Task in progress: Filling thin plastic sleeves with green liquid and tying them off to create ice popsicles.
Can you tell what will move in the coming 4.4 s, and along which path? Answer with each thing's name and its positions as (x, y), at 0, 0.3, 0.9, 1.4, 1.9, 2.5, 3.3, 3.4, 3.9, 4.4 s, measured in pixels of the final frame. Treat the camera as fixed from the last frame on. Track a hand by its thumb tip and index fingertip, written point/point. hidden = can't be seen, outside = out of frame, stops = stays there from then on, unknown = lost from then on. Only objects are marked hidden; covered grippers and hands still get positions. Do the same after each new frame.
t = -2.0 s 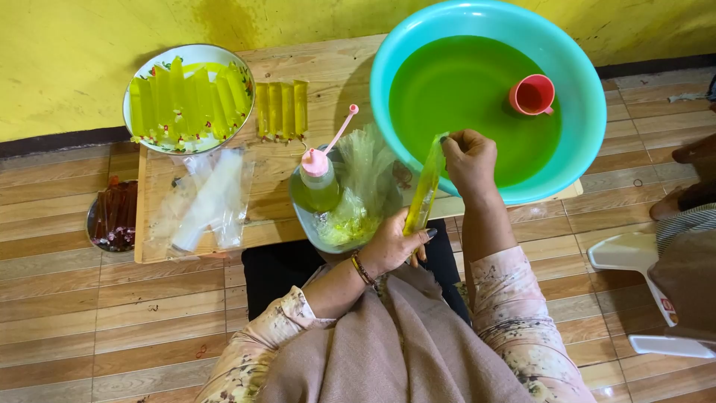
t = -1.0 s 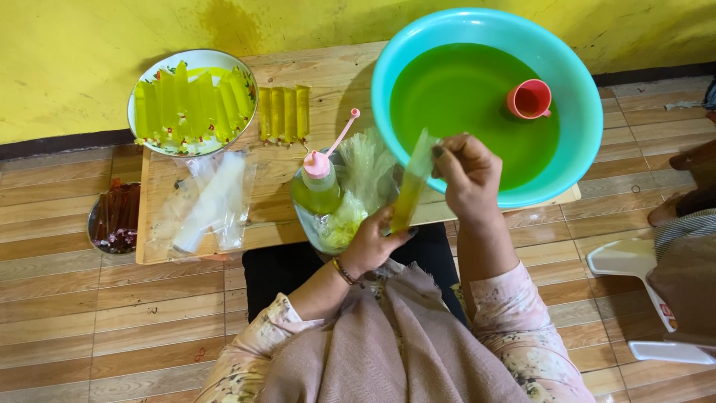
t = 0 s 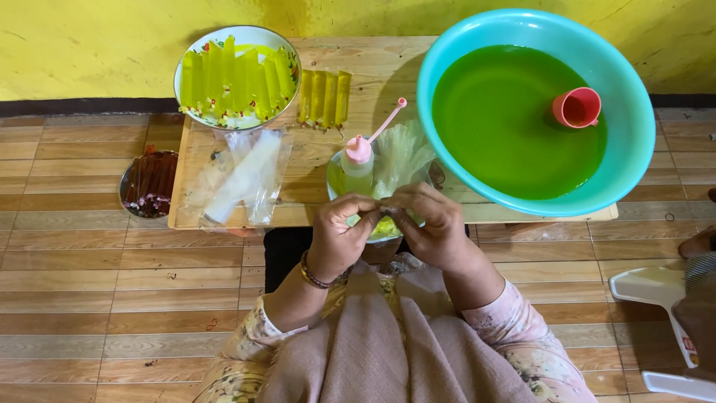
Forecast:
plastic sleeve filled with green liquid: (383, 224) (384, 239) (394, 269) (394, 244) (373, 234) (364, 233) (370, 228) (379, 224) (371, 227) (372, 212)
left hand: (380, 210)/(385, 209) (377, 225)/(389, 214) (407, 275)/(411, 272) (400, 238)/(402, 241) (361, 209)/(368, 216) (320, 194)/(330, 202) (319, 199)/(326, 209) (322, 201)/(330, 209) (318, 196)/(322, 211) (317, 193)/(319, 208)
right hand: (388, 206)/(384, 202) (383, 224)/(376, 226) (398, 253)/(391, 248) (419, 218)/(400, 203) (389, 258)/(389, 248) (402, 280)/(388, 272) (417, 253)/(418, 240) (418, 245)/(423, 226) (409, 245)/(414, 229) (401, 256)/(422, 203)

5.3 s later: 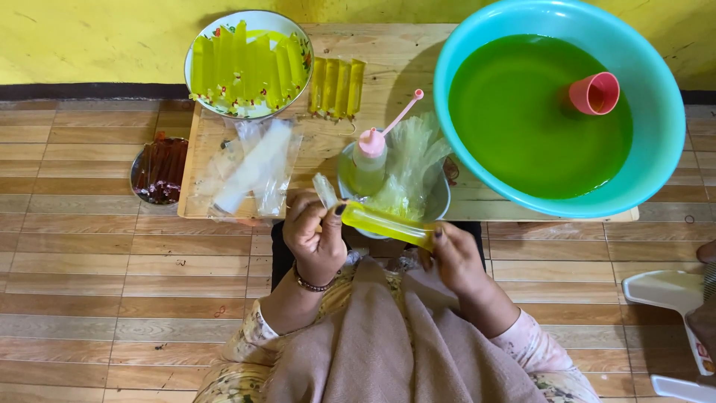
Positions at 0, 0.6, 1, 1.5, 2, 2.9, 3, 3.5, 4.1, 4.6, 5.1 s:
left hand: (339, 200)/(342, 212) (389, 219)/(376, 225) (390, 210)/(386, 214) (387, 187)/(389, 194) (379, 186)/(380, 191) (388, 199)/(391, 195) (386, 202)/(391, 199) (388, 206)/(393, 206) (392, 211)/(399, 211) (389, 207)/(396, 207) (385, 204)/(392, 205)
right hand: (437, 230)/(420, 254) (408, 217)/(381, 208) (393, 223)/(395, 221) (391, 203)/(391, 200) (383, 203)/(382, 197) (447, 208)/(445, 193) (460, 206)/(456, 196) (444, 188)/(446, 193) (417, 202)/(418, 195) (397, 205)/(399, 196) (432, 192)/(433, 187)

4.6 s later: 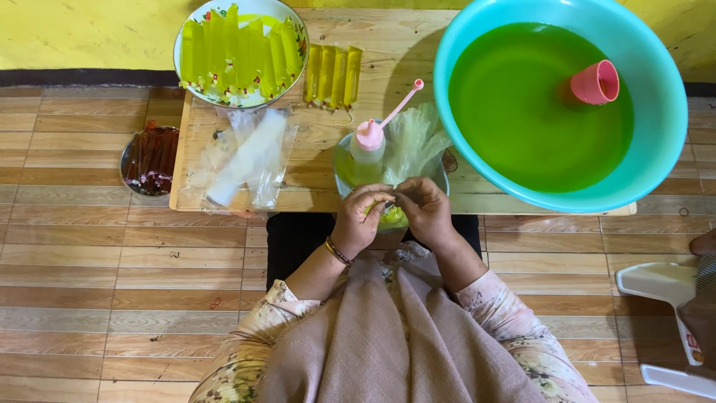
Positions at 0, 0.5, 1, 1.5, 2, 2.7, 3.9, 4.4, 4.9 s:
right hand: (395, 197)/(397, 188) (431, 183)/(432, 179) (461, 188)/(458, 180) (406, 202)/(402, 199) (397, 191)/(394, 189) (398, 189)/(387, 185) (403, 198)/(397, 192) stops

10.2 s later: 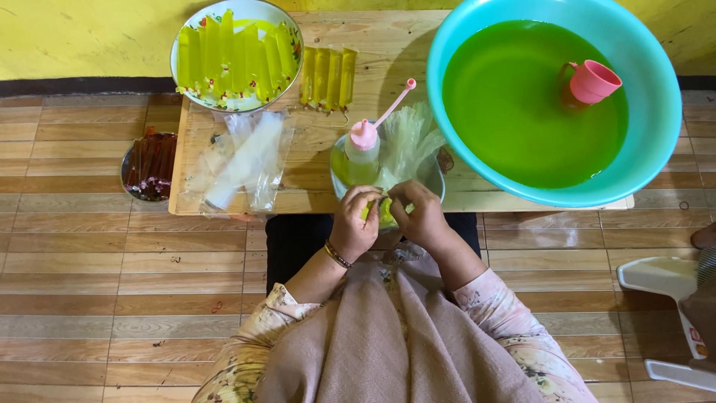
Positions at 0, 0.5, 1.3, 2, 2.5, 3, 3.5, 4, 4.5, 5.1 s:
plastic sleeve filled with green liquid: (380, 210) (379, 208) (379, 210) (380, 209) (363, 201) (366, 204) (369, 207) (366, 206) (378, 208) (355, 202)
left hand: (376, 198)/(383, 198) (371, 196)/(378, 196) (380, 198)/(384, 197) (377, 198)/(384, 196) (323, 179)/(324, 174) (327, 196)/(330, 192) (337, 197)/(335, 186) (335, 192)/(331, 179) (380, 207)/(384, 193) (396, 208)/(396, 206)
right hand: (396, 197)/(390, 192) (406, 193)/(397, 190) (394, 199)/(387, 194) (401, 190)/(396, 188) (413, 191)/(411, 190) (411, 197)/(408, 194) (400, 202)/(396, 197) (400, 199)/(397, 196) (403, 201)/(398, 199) (410, 202)/(410, 205)

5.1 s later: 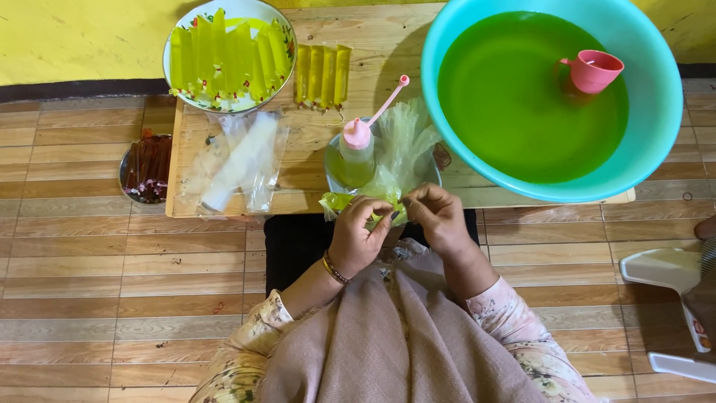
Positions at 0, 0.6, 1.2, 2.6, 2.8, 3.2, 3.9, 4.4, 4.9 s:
plastic sleeve filled with green liquid: (350, 205) (367, 204) (353, 203) (371, 198) (368, 196) (368, 195) (367, 195) (373, 196) (380, 194)
left hand: (391, 210)/(391, 208) (361, 200)/(360, 188) (385, 225)/(386, 214) (350, 177)/(358, 182) (349, 173)/(354, 174) (361, 179)/(358, 170) (355, 180)/(348, 168) (371, 186)/(356, 162) (394, 213)/(395, 210)
right hand: (406, 203)/(406, 206) (404, 210)/(402, 212) (393, 221)/(390, 222) (407, 209)/(404, 207) (429, 223)/(418, 225) (453, 311)/(471, 314) (383, 297)/(384, 287) (414, 198)/(409, 195) (402, 210)/(398, 214)

